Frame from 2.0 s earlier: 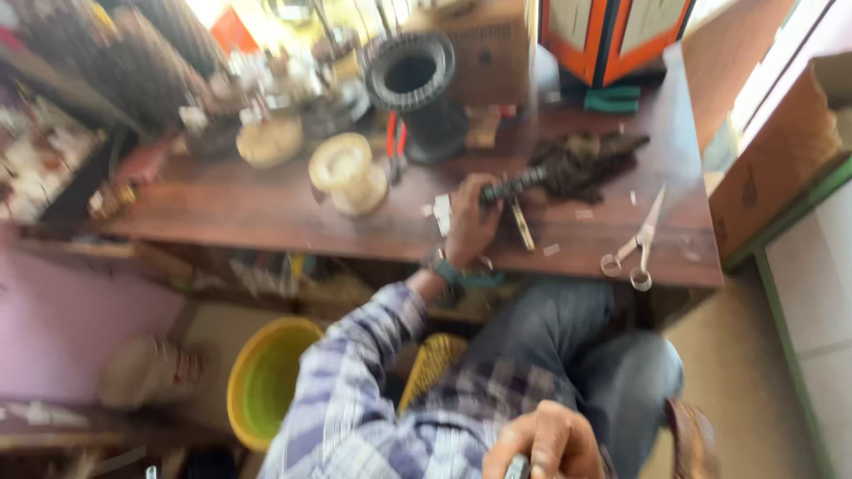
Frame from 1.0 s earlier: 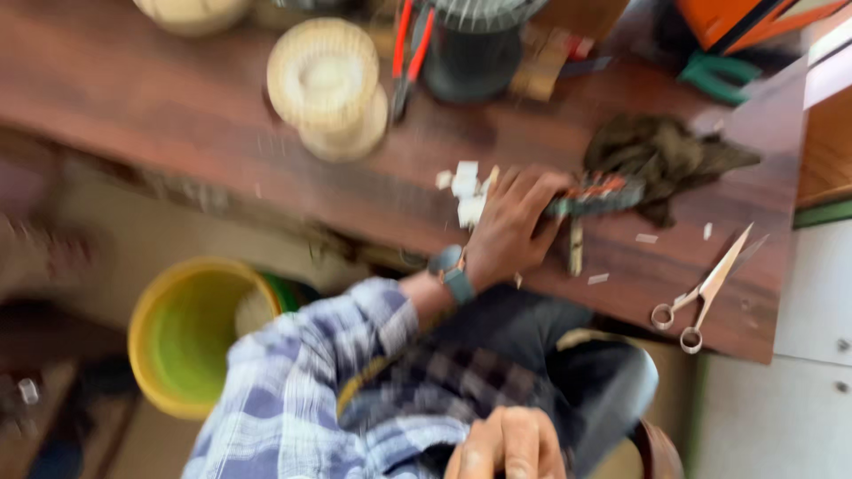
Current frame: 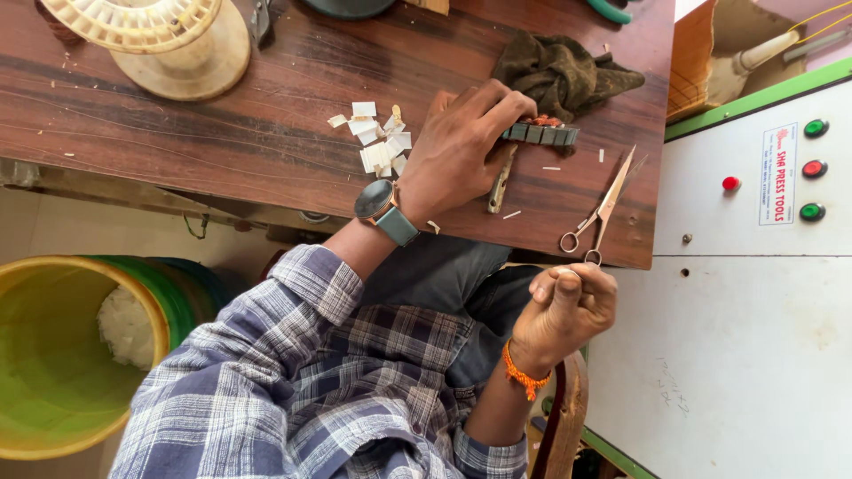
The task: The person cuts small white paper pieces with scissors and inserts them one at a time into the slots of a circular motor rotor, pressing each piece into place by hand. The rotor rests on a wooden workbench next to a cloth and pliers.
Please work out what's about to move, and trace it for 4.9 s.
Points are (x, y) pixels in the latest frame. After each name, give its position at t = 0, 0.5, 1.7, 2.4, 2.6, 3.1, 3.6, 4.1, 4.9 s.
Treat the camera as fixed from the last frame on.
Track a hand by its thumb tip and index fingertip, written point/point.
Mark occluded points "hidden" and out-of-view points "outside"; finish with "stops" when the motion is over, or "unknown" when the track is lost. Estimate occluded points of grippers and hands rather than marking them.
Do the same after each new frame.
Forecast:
circular motor rotor with shaft: (535, 133) (540, 132) (535, 128) (539, 129) (537, 130) (532, 132) (538, 138) (549, 133) (553, 132)
small folded white paper piece: (562, 271) (533, 179) (513, 174) (520, 172) (515, 174) (512, 177) (520, 183) (567, 158) (549, 152)
left hand: (510, 148)/(530, 112) (524, 144)/(539, 112) (518, 148)/(545, 117) (526, 145)/(547, 81) (525, 143)/(522, 103) (515, 150)/(518, 121) (524, 149)/(543, 119) (538, 147)/(545, 112) (536, 146)/(547, 114)
right hand: (569, 277)/(575, 266) (538, 179)/(547, 179) (527, 168)/(526, 174) (528, 167)/(531, 175) (524, 170)/(526, 172) (519, 173)/(525, 177) (534, 173)/(538, 173) (570, 153)/(581, 153) (556, 152)/(560, 157)

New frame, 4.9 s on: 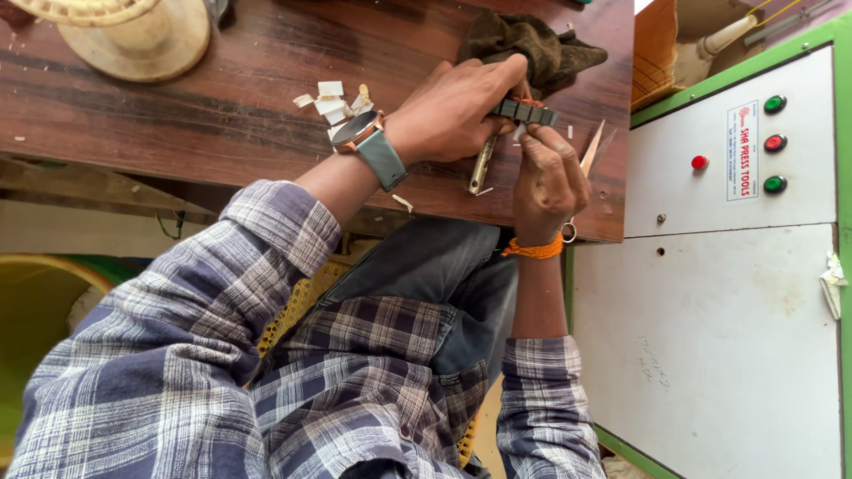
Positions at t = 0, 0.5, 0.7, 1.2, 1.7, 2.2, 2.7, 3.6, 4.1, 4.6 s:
circular motor rotor with shaft: (522, 112) (531, 111) (534, 113) (526, 111) (531, 111) (533, 109) (554, 110) (561, 112) (553, 110) (543, 111)
small folded white paper piece: (519, 132) (528, 126) (525, 125) (526, 124) (521, 123) (532, 129) (545, 125) (551, 122) (543, 120) (533, 121)
left hand: (507, 127)/(515, 94) (507, 119)/(519, 88) (502, 113)/(520, 86) (513, 124)/(512, 91) (497, 121)/(518, 87) (511, 126)/(514, 87) (517, 122)/(540, 81) (521, 122)/(550, 80) (518, 120)/(540, 77) (516, 119)/(532, 81)
right hand: (526, 132)/(530, 135) (532, 128)/(541, 127) (530, 126)/(533, 128) (532, 127)/(536, 126) (529, 126)/(531, 128) (538, 128)/(547, 130) (551, 124)/(553, 128) (557, 123)/(557, 124) (546, 120)/(545, 120) (532, 118)/(531, 123)

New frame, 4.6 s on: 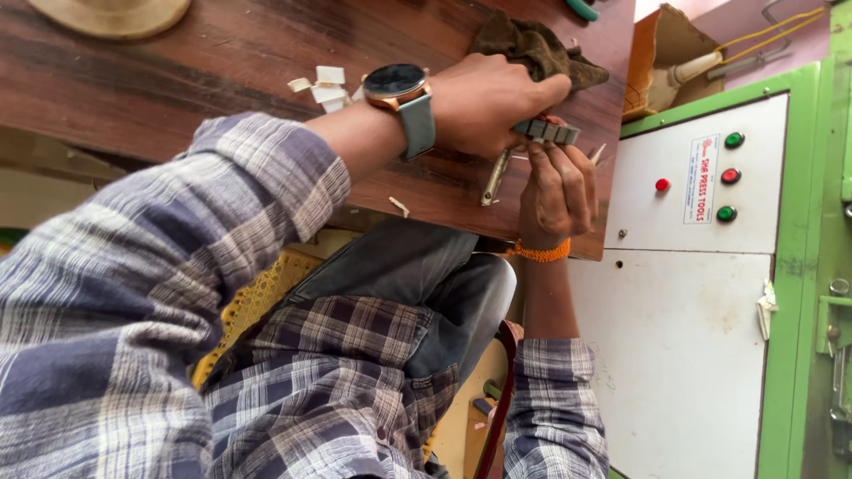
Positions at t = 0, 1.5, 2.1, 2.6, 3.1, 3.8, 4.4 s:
left hand: (517, 135)/(539, 99) (539, 153)/(545, 95) (543, 162)/(539, 112) (542, 159)/(545, 105) (540, 163)/(545, 108) (533, 164)/(544, 111) (528, 161)/(535, 114)
right hand: (537, 137)/(537, 143) (547, 143)/(586, 107) (547, 164)/(569, 128) (549, 156)/(583, 113) (547, 161)/(577, 116) (543, 158)/(573, 118) (541, 154)/(568, 120)

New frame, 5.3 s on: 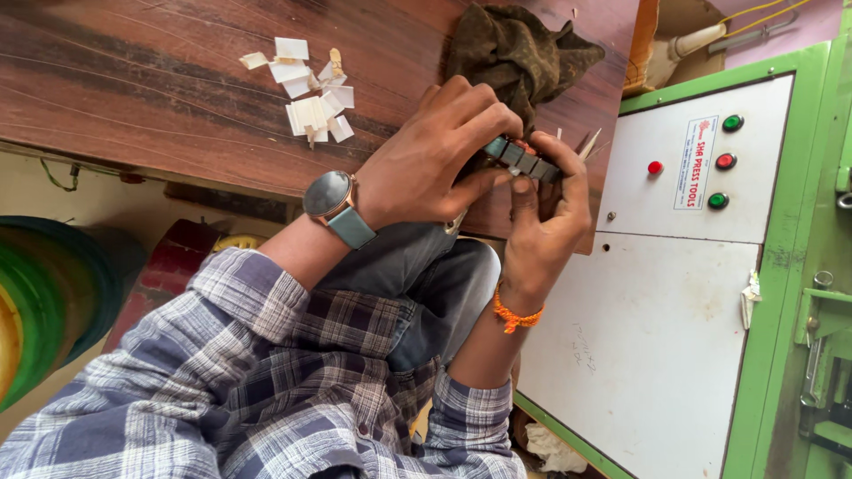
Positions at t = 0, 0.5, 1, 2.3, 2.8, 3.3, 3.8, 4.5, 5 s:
circular motor rotor with shaft: (519, 158) (512, 167) (519, 148) (519, 138) (516, 111) (525, 104) (537, 113) (534, 134) (513, 131)
left hand: (500, 179)/(513, 133) (498, 197)/(513, 144) (494, 194)/(507, 147) (493, 191)/(490, 143) (480, 144)/(478, 95) (478, 131)/(473, 85) (471, 126)/(470, 86) (464, 118)/(467, 85) (472, 125)/(472, 85)
right hand: (517, 172)/(547, 139) (514, 193)/(553, 155) (511, 191)/(532, 169) (512, 191)/(525, 174) (517, 134)/(533, 110) (531, 453)/(458, 451) (570, 472)/(510, 465) (589, 408)/(565, 405) (510, 474)/outside

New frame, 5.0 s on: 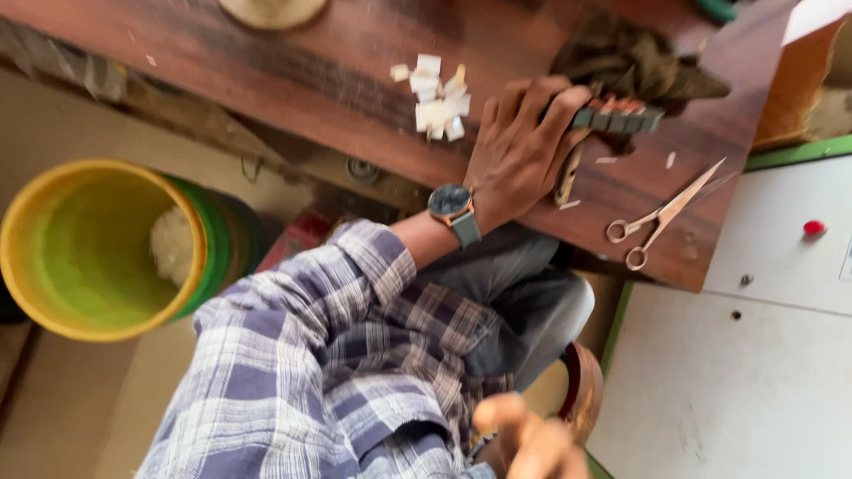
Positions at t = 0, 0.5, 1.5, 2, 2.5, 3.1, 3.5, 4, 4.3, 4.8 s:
circular motor rotor with shaft: (612, 117) (611, 109) (647, 122) (539, 84) (539, 84) (539, 84) (539, 84) (539, 84) (539, 84) (577, 119)
small flat white paper piece: (427, 64) (427, 64) (427, 64) (427, 64) (427, 64) (427, 64) (445, 62) (349, 42) (366, 144) hidden
left hand: (580, 133)/(583, 93) (576, 138)/(583, 95) (579, 148)/(608, 97) (430, 69)/(414, 56) (430, 65)/(428, 42) (430, 60)/(423, 52) (440, 70)/(446, 48) (367, 76)/(337, 27) (369, 185)/(365, 140) (454, 198)/(453, 184)
right hand: outside (665, 469)/(668, 440) (641, 475)/(638, 459) (646, 323)/(637, 321) (664, 300)/(647, 295) (692, 320)/(665, 313) (702, 327)/(674, 323) (699, 320)/(675, 317) (669, 255)/(665, 251) (608, 127)/(640, 115)

